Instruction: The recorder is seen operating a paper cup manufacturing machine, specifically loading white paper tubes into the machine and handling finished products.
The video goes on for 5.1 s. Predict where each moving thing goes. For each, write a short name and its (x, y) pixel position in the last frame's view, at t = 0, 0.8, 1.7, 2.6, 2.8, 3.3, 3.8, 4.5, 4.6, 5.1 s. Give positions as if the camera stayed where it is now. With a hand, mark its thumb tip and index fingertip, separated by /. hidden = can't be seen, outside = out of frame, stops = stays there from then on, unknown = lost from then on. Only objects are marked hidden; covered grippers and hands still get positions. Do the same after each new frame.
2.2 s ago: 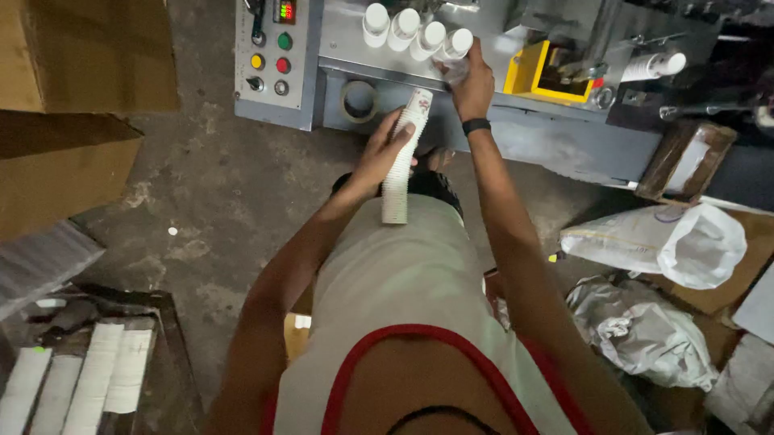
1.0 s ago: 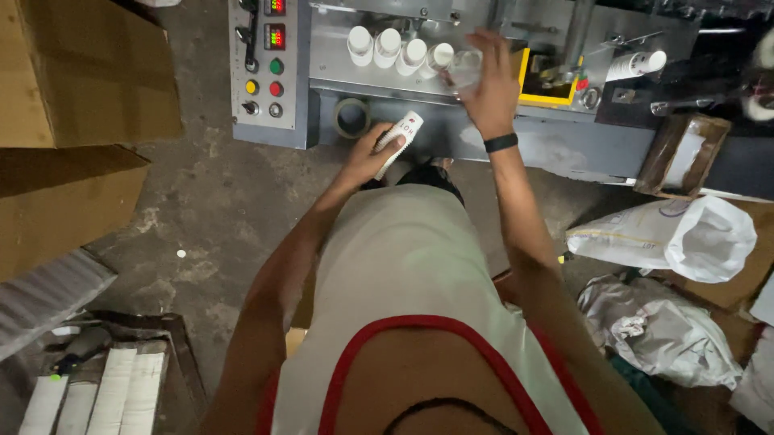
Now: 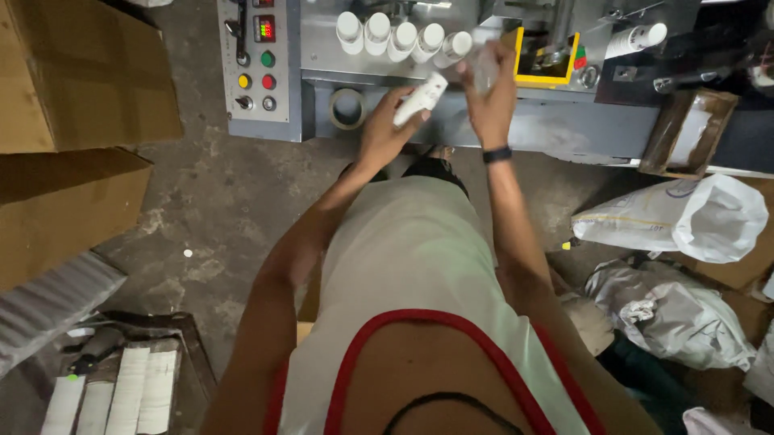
white paper cup stack: (418, 100) (473, 71) (465, 62) (424, 46) (424, 46) (424, 46) (424, 46) (437, 76) (446, 68) (498, 126)
clear plastic sleeve: hidden hidden hidden (541, 98) (561, 112) (504, 103) (440, 99) (429, 85) (444, 73) (499, 107)
left hand: (427, 116)/(414, 93) (427, 133)/(416, 101) (443, 147)/(432, 132) (535, 117)/(519, 87) (545, 108)/(533, 111) (448, 98)/(436, 98) (405, 92)/(403, 93) (414, 103)/(420, 94) (419, 107)/(430, 95) (485, 104)/(493, 86)
right hand: (462, 71)/(491, 41) (462, 80)/(488, 59) (477, 76)/(498, 47) (546, 97)/(596, 53) (551, 121)/(601, 57) (566, 88)/(559, 90) (443, 112)/(447, 129) (430, 111)/(437, 78) (437, 123)/(445, 97) (538, 96)/(544, 69)

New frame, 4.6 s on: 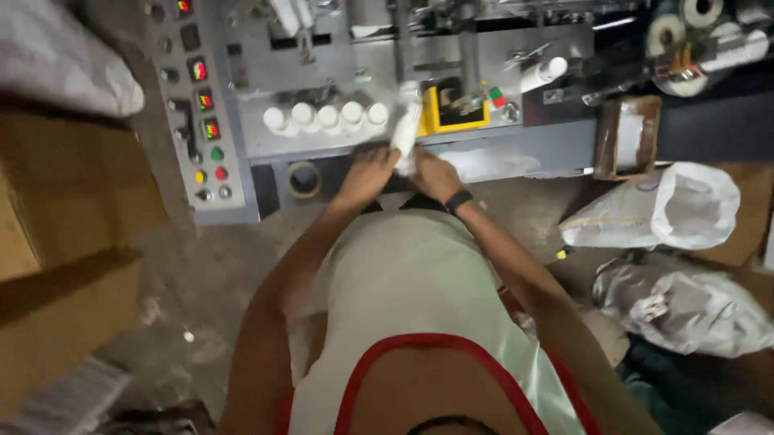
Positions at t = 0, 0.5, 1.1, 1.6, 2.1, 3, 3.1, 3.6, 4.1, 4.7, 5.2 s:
white paper cup stack: (377, 116) (377, 116) (377, 116) (377, 116) (377, 116) (384, 143) (386, 147) (439, 194) (518, 188) hidden hidden
white paper cup stack: (406, 133) (455, 184) (656, 206) hidden hidden hidden hidden hidden hidden hidden hidden
clear plastic sleeve: (406, 135) (454, 165) (634, 199) hidden hidden hidden hidden hidden hidden hidden hidden
clear plastic sleeve: hidden hidden hidden (562, 212) (494, 211) (388, 145) (391, 152) (435, 176) (496, 187) hidden hidden
clear plastic sleeve: hidden hidden hidden hidden hidden hidden hidden hidden hidden (514, 183) (460, 197)
left hand: (390, 168)/(397, 156) (442, 163)/(447, 146) (548, 217)/(554, 194) (545, 202)/(544, 203) (486, 209)/(469, 220) (374, 170)/(385, 149) (381, 186)/(389, 168) (413, 167)/(423, 153) (494, 192)/(502, 180) (501, 188)/(495, 188) (461, 193)/(451, 190)
right hand: (410, 178)/(413, 154) (484, 152)/(482, 131) (621, 203)/(618, 184) (559, 227)/(581, 196) (494, 219)/(491, 212) (398, 153)/(403, 126) (406, 175)/(407, 159) (464, 157)/(459, 144) (512, 197)/(515, 192) (504, 207)/(540, 175) (516, 183)/(520, 179)

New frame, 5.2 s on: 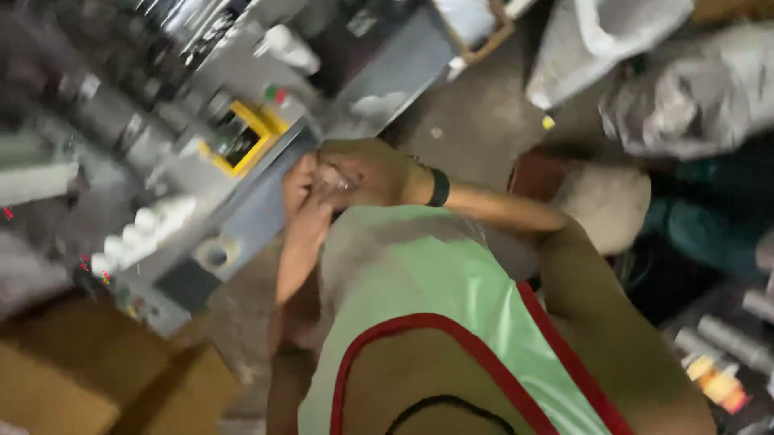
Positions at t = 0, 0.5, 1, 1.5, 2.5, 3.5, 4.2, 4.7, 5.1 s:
white paper cup stack: (135, 237) (135, 237) (135, 237) (135, 237) (135, 237) (135, 237) (150, 191) (230, 198) (249, 209)
white paper cup stack: (161, 216) (161, 216) (219, 168) hidden hidden hidden hidden hidden hidden
clear plastic sleeve: (339, 180) (310, 186) (246, 149) hidden hidden hidden hidden hidden hidden
clear plastic sleeve: hidden hidden hidden hidden (384, 99) (284, 161) (156, 176) (235, 197) (246, 197)
left hand: (338, 176)/(329, 179) (304, 195)/(311, 193) (267, 179)/(253, 167) (275, 188)/(267, 170) (390, 114)/(393, 110) (263, 164)/(252, 181) (179, 196)/(161, 195) (218, 232)/(217, 215) (238, 178)/(243, 168)
right hand: (380, 135)/(387, 126) (322, 197)/(312, 199) (266, 145)/(253, 130) (230, 219)/(226, 210) (390, 138)/(385, 76) (302, 156)/(299, 154) (166, 160)/(160, 150) (175, 263)/(175, 257) (227, 189)/(217, 152)

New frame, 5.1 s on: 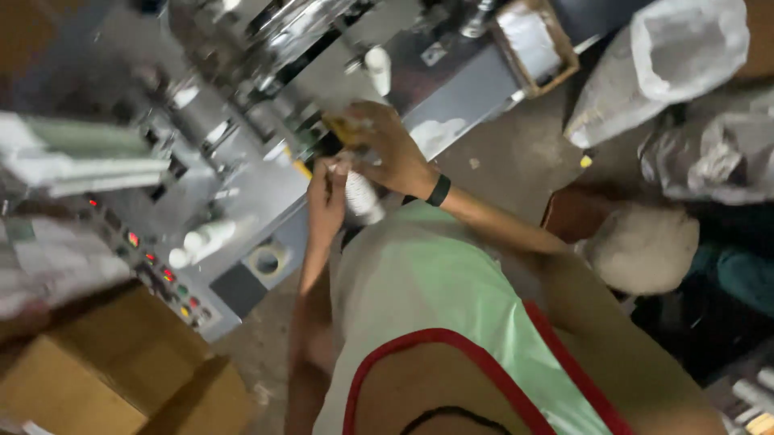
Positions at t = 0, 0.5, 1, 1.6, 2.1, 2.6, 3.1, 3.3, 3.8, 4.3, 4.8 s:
white paper cup stack: (360, 196) (599, 61) hidden hidden hidden hidden hidden hidden hidden hidden hidden
white paper cup stack: (379, 70) (379, 70) (379, 70) (394, 106) (336, 123) hidden hidden hidden hidden hidden hidden
long white paper cup stack: hidden hidden hidden outside (376, 92) (390, 128) (448, 128) (487, 163) (373, 243) (294, 324) (273, 329)
white paper cup stack: hidden hidden hidden hidden hidden hidden hidden hidden hidden (230, 243) (201, 284)
clear plastic sleeve: (356, 185) (591, 65) hidden hidden hidden hidden hidden hidden hidden hidden hidden
left hand: (343, 170)/(345, 161) (407, 172)/(403, 169) (419, 172)/(416, 166) (427, 115)/(388, 94) (335, 118)/(323, 111) (379, 149)/(338, 114) (412, 159)/(412, 114) (441, 210)/(446, 141) (355, 281)/(358, 222) (276, 291)/(253, 280) (256, 305)/(234, 293)
right hand: (345, 175)/(343, 137) (570, 59)/(563, 50) outside outside (365, 109)/(359, 84) (338, 149)/(326, 123) (395, 210)/(389, 193) (410, 236)/(402, 222) (420, 210)/(385, 148) (263, 219)/(261, 183) (255, 237)/(245, 218)

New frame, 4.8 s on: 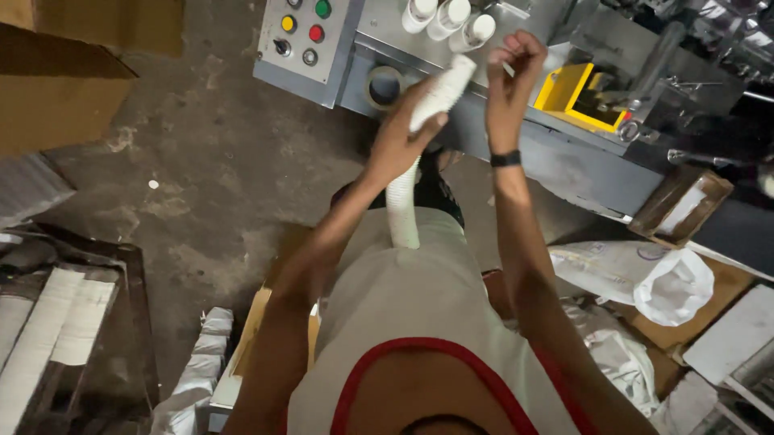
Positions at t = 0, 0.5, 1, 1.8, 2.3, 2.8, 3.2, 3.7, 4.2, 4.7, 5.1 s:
long white paper cup stack: (414, 151) (485, 132) (432, 157) (485, 152) (446, 121) (439, 124) (459, 121) (461, 103) (521, 54) (459, 49) (459, 49)
white paper cup stack: hidden hidden (526, 61) (511, 50) stops
white paper cup stack: hidden hidden hidden hidden (545, 73) (536, 65) (526, 57) stops
left hand: (443, 117)/(430, 75) (459, 147)/(478, 153) (447, 129)/(447, 119) (458, 169)/(466, 141) (454, 132)/(453, 107) (444, 135)/(441, 114) (468, 137)/(463, 105) (465, 124)/(459, 92) (473, 147)/(471, 117) (480, 164)/(476, 145) (546, 200)/(544, 177)
right hand: (491, 61)/(519, 37) (508, 105)/(530, 60) (503, 70)/(535, 40) (539, 97)/(521, 88) (519, 81)/(556, 58) (468, 77)/(502, 36) (484, 113)/(508, 89) (503, 79)/(537, 57) (502, 69)/(534, 47) (631, 160)/(653, 147) outside

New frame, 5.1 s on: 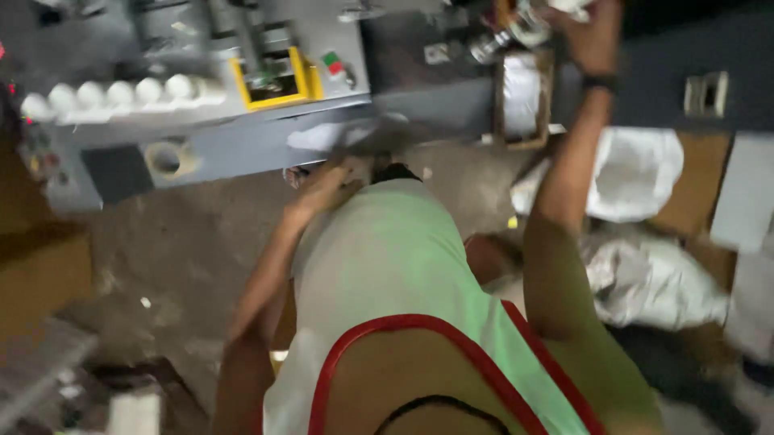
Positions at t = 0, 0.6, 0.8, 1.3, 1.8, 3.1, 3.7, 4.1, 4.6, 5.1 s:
short stack of paper cups: (571, 7) (221, 151) (183, 158) (204, 160) (419, 117) (417, 123) stops
clear plastic sleeve: hidden hidden hidden hidden hidden (546, 126) (465, 174) (329, 207) (238, 206) (257, 178)
left hand: (356, 181)/(350, 160) (224, 144)/(237, 126) (197, 165)/(210, 154) (191, 153)/(221, 139) (289, 179)/(291, 170) (489, 164)/(486, 136) (427, 185)/(422, 178) (281, 202)/(274, 219) (184, 215)/(176, 221) (243, 185)/(240, 176)
right hand: (554, 16)/outside (232, 163)/(211, 118) (179, 147)/(175, 112) (215, 168)/(208, 131) (421, 113)/(424, 107) (535, 122)/(538, 121) (420, 193)/(420, 157) (303, 227)/(303, 210) (233, 205)/(237, 203) (273, 186)/(259, 168)

